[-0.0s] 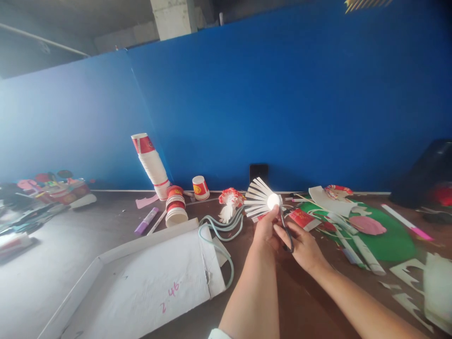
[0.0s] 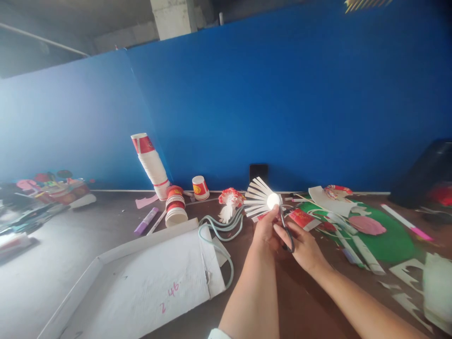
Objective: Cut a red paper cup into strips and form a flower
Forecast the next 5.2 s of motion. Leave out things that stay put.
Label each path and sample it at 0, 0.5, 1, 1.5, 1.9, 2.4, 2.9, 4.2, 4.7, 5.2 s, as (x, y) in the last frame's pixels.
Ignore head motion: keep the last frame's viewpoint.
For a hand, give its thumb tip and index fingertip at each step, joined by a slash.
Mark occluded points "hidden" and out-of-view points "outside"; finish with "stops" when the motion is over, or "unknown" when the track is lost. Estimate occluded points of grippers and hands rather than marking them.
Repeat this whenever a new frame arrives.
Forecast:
black-handled scissors: (285, 226) (293, 220) (293, 226) (291, 228) (289, 228) (287, 230) (287, 229) (290, 229) stops
left hand: (276, 205)/(279, 216) (269, 208)/(269, 209) (268, 203)/(271, 205) (266, 200)/(270, 206) (268, 203)/(271, 208) (268, 203)/(270, 211) (269, 204)/(269, 209) (271, 205)/(271, 211) stops
right hand: (276, 228)/(275, 229) (290, 220)/(285, 225) (286, 229)/(290, 240) (284, 230)/(284, 238) (283, 230)/(292, 246) (280, 232)/(283, 245) (281, 231)/(288, 246) (283, 231)/(281, 232) (282, 229)/(285, 236) (283, 231)/(287, 238)

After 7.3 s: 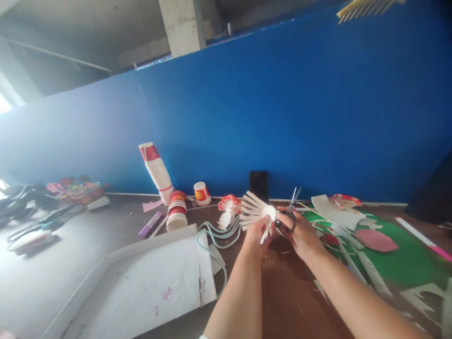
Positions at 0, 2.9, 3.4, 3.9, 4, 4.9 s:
paper cup cut into strips: (263, 213) (268, 225) (269, 224) (268, 224) (269, 224) (270, 230)
black-handled scissors: (290, 209) hidden (288, 229) (288, 231) (288, 231) (298, 237)
left hand: (269, 215)/(271, 217) (270, 221)/(273, 221) (270, 220)/(271, 221) (269, 219)/(270, 220) (269, 219)/(270, 220) (272, 225)/(273, 224)

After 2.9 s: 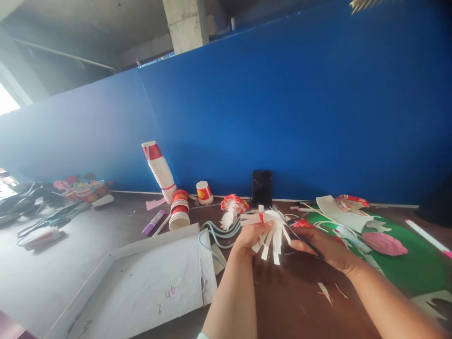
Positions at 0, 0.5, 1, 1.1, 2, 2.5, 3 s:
paper cup cut into strips: (271, 226) (272, 225) (272, 225) (272, 225) (274, 231) (275, 232) (277, 234)
black-handled scissors: hidden (293, 231) (293, 233) (293, 233) (303, 238) (303, 234) (305, 226)

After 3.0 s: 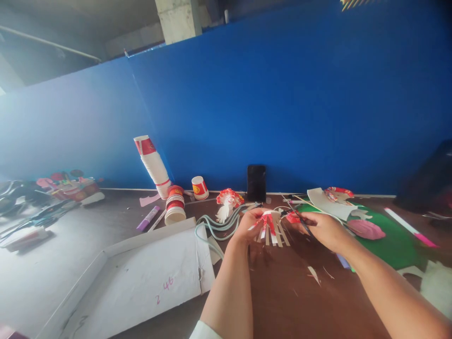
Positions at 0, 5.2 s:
black-handled scissors: (297, 216) (295, 269)

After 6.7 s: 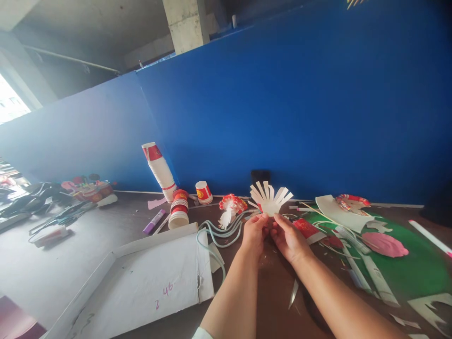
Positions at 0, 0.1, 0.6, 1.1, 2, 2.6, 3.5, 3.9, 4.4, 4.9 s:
paper cup cut into strips: (270, 202) (270, 203) (266, 202) (261, 205) (261, 208) (253, 204) (254, 207) (256, 207) (259, 207) (260, 211)
left hand: (268, 213)/(267, 219) (269, 214)/(268, 218) (268, 213)/(266, 217) (269, 213)/(268, 214) (271, 213)/(269, 215) (262, 211)/(260, 211) (261, 213)/(260, 214) (265, 214)/(262, 215) (270, 216)/(268, 216) (272, 217)/(271, 216)
right hand: (274, 215)/(275, 214) (275, 214)/(277, 214) (274, 215)/(275, 215) (272, 217)/(271, 215) (270, 217)/(273, 215) (283, 238)/(285, 230) (334, 308)/(314, 295) (295, 256)/(296, 255) (271, 217)/(273, 219) (273, 218)/(276, 220)

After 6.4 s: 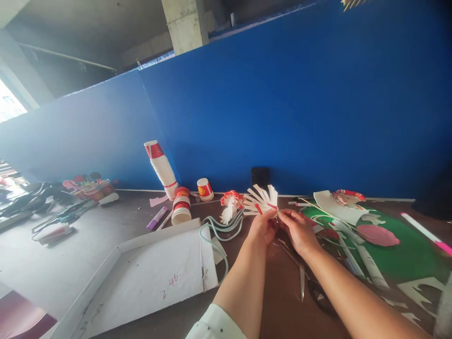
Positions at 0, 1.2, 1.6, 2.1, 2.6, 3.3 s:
paper cup cut into strips: (264, 202) (273, 203) (269, 200) (268, 202) (281, 198) (304, 202)
left hand: (276, 209)/(273, 209) (284, 205)/(280, 204) (282, 206)/(278, 205) (282, 206)/(277, 204) (283, 205)/(281, 210) (290, 208)/(288, 212)
right hand: (278, 211)/(278, 212) (283, 207)/(289, 209) (282, 209)/(284, 208) (279, 208)/(282, 210) (286, 207)/(288, 209) (290, 208)/(293, 208)

